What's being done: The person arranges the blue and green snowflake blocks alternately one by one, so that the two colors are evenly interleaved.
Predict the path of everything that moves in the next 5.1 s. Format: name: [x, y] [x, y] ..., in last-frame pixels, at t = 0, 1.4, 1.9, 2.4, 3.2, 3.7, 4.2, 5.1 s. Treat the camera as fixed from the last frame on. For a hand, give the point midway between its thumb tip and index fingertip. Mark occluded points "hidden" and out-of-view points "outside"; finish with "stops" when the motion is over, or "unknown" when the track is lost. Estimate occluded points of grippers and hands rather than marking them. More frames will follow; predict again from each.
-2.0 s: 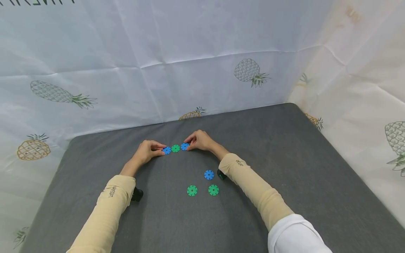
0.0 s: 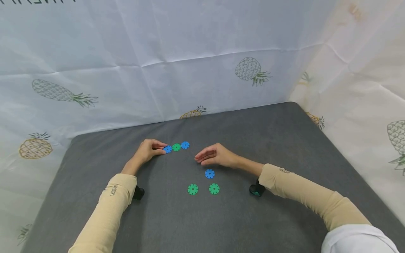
green snowflake block: [215, 188] [215, 189] [215, 190] [219, 190] [216, 186] [215, 183] [212, 170] [206, 152]
right hand: [198, 164] [216, 192] [214, 191] [217, 195] [216, 190] [215, 186] [212, 173] [206, 154]

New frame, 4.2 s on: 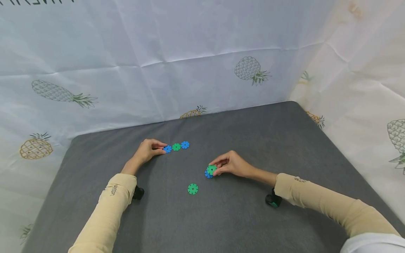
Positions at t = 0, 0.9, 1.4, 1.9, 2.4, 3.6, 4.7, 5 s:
green snowflake block: [211, 169] [206, 152] [203, 145] [199, 141] [198, 140] [197, 143] [193, 143] [193, 143]
right hand: [212, 172] [206, 154] [202, 146] [199, 141] [197, 141] [197, 143] [194, 143] [193, 143]

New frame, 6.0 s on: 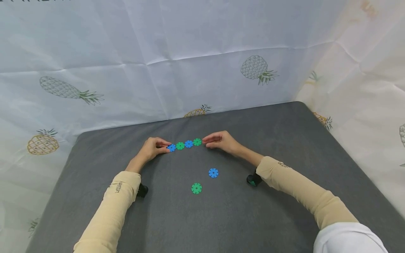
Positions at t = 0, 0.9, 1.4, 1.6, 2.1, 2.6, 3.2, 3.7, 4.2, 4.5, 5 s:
blue snowflake block: [213, 173] [213, 173] [214, 174] [214, 174] [214, 174] [215, 171] [215, 171] [215, 171] [214, 161] [215, 157] [215, 149]
right hand: [205, 144] [209, 166] [213, 174] [212, 175] [213, 177] [213, 175] [215, 174] [214, 175] [213, 165] [214, 159] [215, 150]

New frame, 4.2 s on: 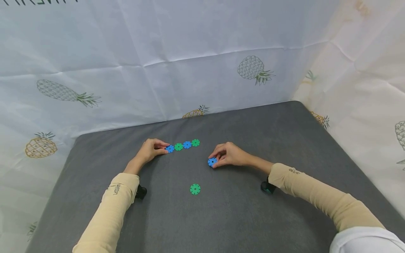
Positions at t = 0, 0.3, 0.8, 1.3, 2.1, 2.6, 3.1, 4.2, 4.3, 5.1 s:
blue snowflake block: [213, 162] [213, 157] [213, 150] [211, 142] [205, 139] stops
right hand: [211, 165] [212, 159] [212, 151] [209, 144] [203, 140] [203, 141] [203, 141] [205, 141] [205, 141] [202, 152]

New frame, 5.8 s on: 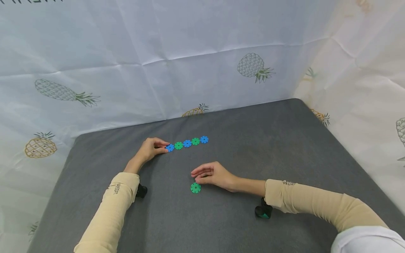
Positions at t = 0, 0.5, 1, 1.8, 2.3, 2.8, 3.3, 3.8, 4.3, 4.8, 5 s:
green snowflake block: [196, 188] [196, 187] [196, 188] [199, 188] [200, 187] [203, 182] [204, 178] [207, 164] [212, 153] [216, 144] [217, 140]
right hand: [193, 180] [195, 189] [194, 192] [195, 193] [198, 193] [201, 186] [203, 182] [206, 167] [211, 154] [216, 145] [217, 140]

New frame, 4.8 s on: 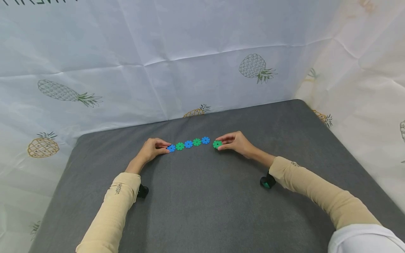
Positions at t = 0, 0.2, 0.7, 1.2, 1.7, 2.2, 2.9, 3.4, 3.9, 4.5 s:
green snowflake block: [218, 145] [218, 140] [219, 135] [219, 135] [217, 135] [215, 138] [215, 138] [215, 138] [214, 138] hidden
right hand: [218, 145] [219, 141] [219, 135] [219, 135] [216, 135] stops

